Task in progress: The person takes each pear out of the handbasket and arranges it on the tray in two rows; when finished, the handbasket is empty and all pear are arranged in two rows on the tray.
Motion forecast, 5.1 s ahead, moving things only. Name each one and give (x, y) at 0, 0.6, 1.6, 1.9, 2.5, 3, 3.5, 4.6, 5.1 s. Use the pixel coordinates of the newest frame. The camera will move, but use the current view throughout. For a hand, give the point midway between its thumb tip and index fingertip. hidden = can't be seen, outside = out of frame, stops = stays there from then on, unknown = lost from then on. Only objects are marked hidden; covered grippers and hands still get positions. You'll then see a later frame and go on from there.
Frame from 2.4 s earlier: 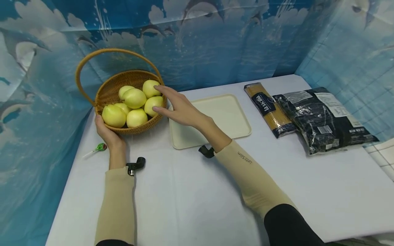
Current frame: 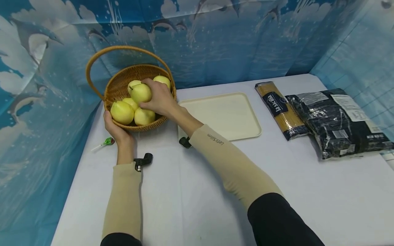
yellow-green pear: (142, 94) (151, 95) (187, 90) (191, 98) (185, 105) stops
right hand: (146, 93) (156, 94) (194, 88) (198, 97) (193, 103) (195, 98) (196, 88) (136, 103) (126, 110)

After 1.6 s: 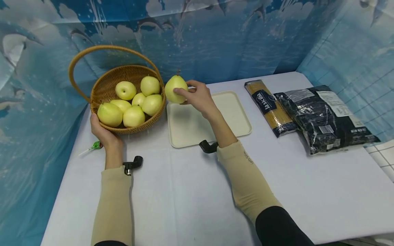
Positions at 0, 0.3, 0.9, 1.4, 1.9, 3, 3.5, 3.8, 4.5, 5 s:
yellow-green pear: (176, 90) (180, 98) (175, 105) stops
yellow-green pear: (110, 115) (110, 115) (110, 115) (110, 115) (110, 115) (110, 115) (108, 114) (109, 113) (107, 107) (116, 107)
right hand: (183, 88) (187, 97) (183, 103) (185, 97) (185, 87) (123, 104) (113, 112) (113, 113) (112, 107) (120, 106)

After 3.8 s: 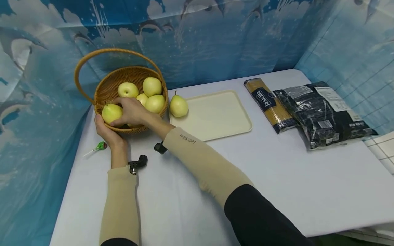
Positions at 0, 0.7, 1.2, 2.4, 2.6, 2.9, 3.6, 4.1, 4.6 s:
yellow-green pear: (113, 114) (111, 109) (120, 108) (176, 93) (183, 88) (191, 86) (199, 98) (198, 101) (195, 102)
right hand: (117, 114) (115, 108) (124, 107) (180, 91) (188, 87) (197, 85) (205, 95) stops

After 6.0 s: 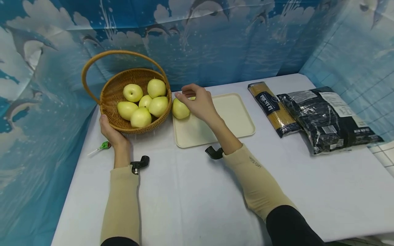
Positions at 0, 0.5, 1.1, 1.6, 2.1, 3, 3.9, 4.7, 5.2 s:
yellow-green pear: (141, 118) (141, 118) (141, 118) (138, 119) (137, 119) (130, 120) (131, 112) (156, 106) (181, 96)
right hand: (185, 92) (161, 99) (144, 108) (145, 113) (141, 117) (136, 121) (137, 110) (161, 103) (185, 94)

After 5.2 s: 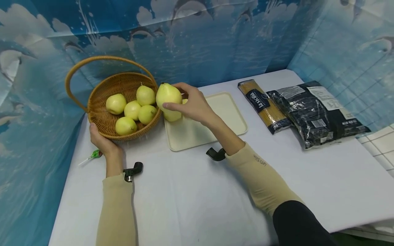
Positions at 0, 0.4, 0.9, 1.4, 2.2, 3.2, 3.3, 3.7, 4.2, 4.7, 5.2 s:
yellow-green pear: (169, 98) (187, 90) (203, 89) (208, 98) (210, 99) (207, 101) stops
right hand: (173, 96) (193, 87) (209, 86) (215, 95) (217, 94) (215, 89) (214, 87) (190, 85) (153, 96) (145, 91) (147, 90)

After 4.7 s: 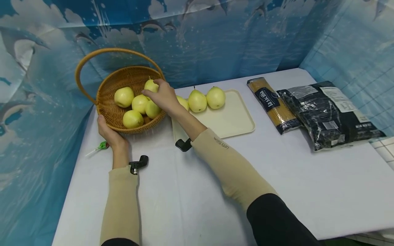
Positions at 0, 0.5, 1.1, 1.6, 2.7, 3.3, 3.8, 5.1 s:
yellow-green pear: (152, 87) (151, 87) (146, 91) (144, 91) (140, 89) (140, 86) (139, 86) (162, 92)
right hand: (154, 85) (156, 85) (153, 89) (153, 88) (147, 86) (146, 83) (145, 84) (169, 90)

